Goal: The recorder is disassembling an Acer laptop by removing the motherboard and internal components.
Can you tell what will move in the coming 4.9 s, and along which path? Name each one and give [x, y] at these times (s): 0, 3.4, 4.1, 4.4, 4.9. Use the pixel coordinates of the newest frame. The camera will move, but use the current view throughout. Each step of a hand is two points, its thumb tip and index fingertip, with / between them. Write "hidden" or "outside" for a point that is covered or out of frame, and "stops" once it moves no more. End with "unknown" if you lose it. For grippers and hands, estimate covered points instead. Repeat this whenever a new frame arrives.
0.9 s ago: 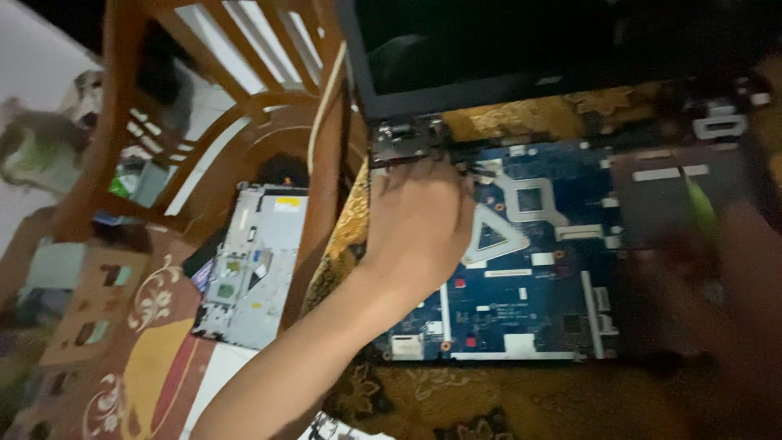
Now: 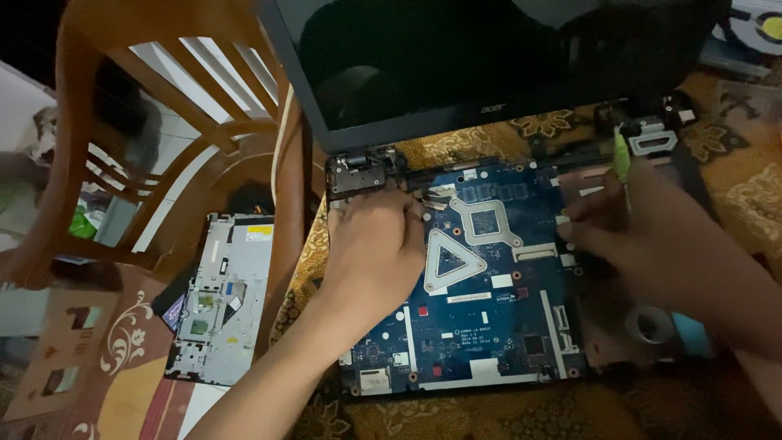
green-handled screwdriver: [621, 159] hidden [376, 239] stops
blue laptop motherboard: [474, 281] [442, 301] [426, 320] [420, 329] [439, 329]
left hand: [412, 215]/[417, 225] [311, 294]/[351, 268] [284, 266]/[295, 233] [285, 278]/[291, 240] [318, 315]/[317, 290]

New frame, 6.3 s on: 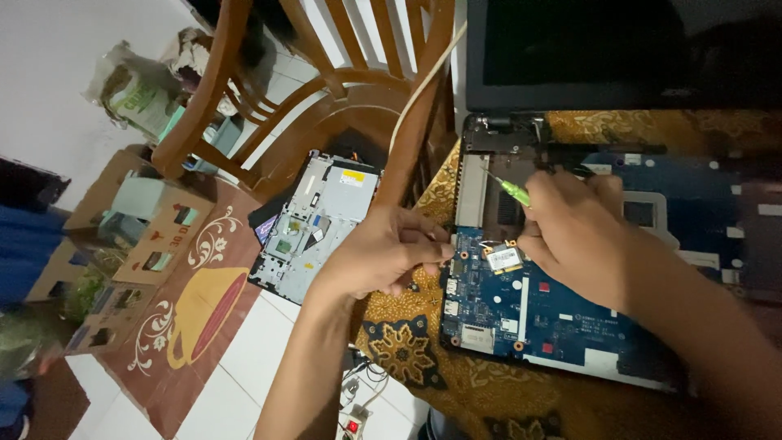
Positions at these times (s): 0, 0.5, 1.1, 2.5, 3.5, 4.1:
green-handled screwdriver: [514, 192] [515, 190] [514, 189] [551, 178] outside outside
blue laptop motherboard: [574, 303] [577, 303] [576, 306] [577, 294] [590, 266] [590, 266]
left hand: [448, 256]/[446, 250] [446, 258]/[449, 253] [445, 257]/[450, 254] [441, 265]/[448, 248] [497, 288]/[458, 234] [484, 286]/[458, 237]
right hand: [518, 241]/[535, 223] [522, 237]/[536, 217] [523, 236]/[534, 215] [552, 227]/[566, 216] outside outside

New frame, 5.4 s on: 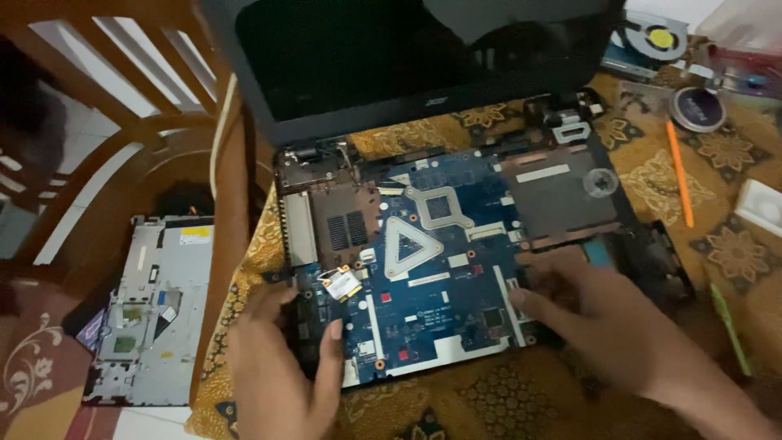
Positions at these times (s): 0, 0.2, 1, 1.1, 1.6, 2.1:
blue laptop motherboard: [418, 269] [419, 264] [429, 249] [432, 251] [448, 247] [455, 248]
left hand: [334, 327]/[283, 291] [322, 327]/[283, 291] [293, 322]/[276, 304] [294, 322]/[274, 301] [297, 337]/[268, 311] [300, 337]/[268, 296]
right hand: [521, 296]/[530, 276] [528, 292]/[532, 278] [526, 263]/[532, 280] [528, 265]/[531, 281] [562, 276]/[558, 287] [572, 284]/[573, 291]

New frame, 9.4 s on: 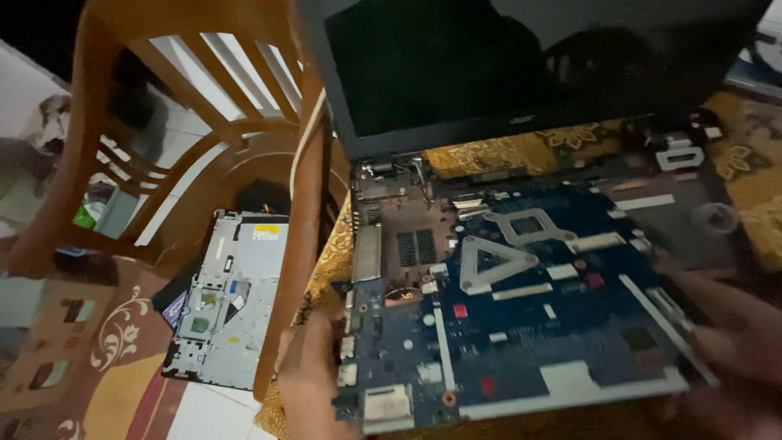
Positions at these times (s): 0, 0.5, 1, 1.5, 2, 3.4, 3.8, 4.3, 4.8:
blue laptop motherboard: [513, 293] [493, 210] [501, 235] [498, 249] [460, 186] [474, 170] [460, 174] [471, 185] [462, 182]
left hand: [368, 346]/[343, 322] [388, 341]/[329, 294] [374, 298]/[336, 243] [343, 288]/[342, 264] [337, 238]/[341, 233] [332, 226]/[343, 218] [335, 231]/[340, 212] [339, 233]/[349, 218] [337, 232]/[349, 225]
right hand: [694, 330]/[684, 296] [716, 139]/[623, 153] [694, 148]/[607, 213] [766, 201]/[597, 255] [622, 261]/[564, 295] [615, 191]/[692, 106] [581, 161]/[596, 98] [591, 177]/[590, 137] [583, 168]/[592, 121]

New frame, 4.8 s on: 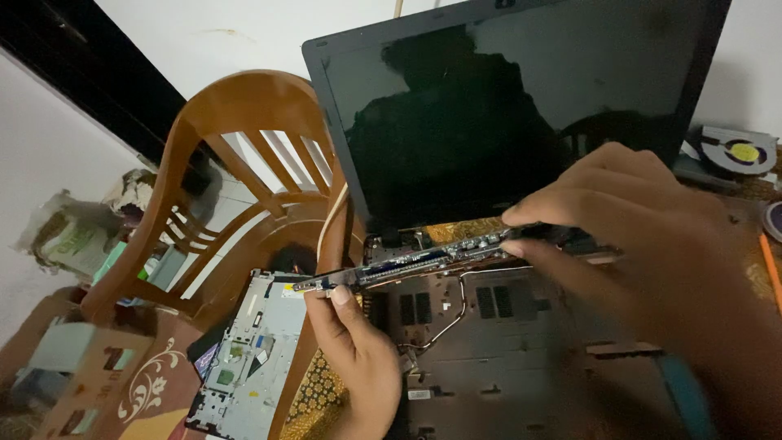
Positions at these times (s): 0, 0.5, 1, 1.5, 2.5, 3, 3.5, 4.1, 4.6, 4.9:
blue laptop motherboard: [434, 257] [432, 255] [429, 256] [429, 256] [428, 257] [427, 254] [429, 254] [430, 253] [430, 250] [445, 238]
left hand: [338, 290]/[350, 283] [341, 291]/[346, 275] [339, 291]/[341, 269] [339, 290]/[341, 270] [339, 291]/[345, 272] [336, 288]/[340, 265] [335, 286]/[342, 266] [338, 286]/[344, 268] [337, 285]/[347, 270] [340, 281]/[353, 271]
right hand: [517, 254]/[520, 222] [520, 252]/[533, 235] [528, 261]/[528, 235] [526, 255]/[523, 210] [520, 251]/[521, 196] [519, 248]/[530, 195] [520, 249]/[517, 200] [529, 251]/[517, 213] [517, 245]/[514, 220] [573, 240]/[578, 157]

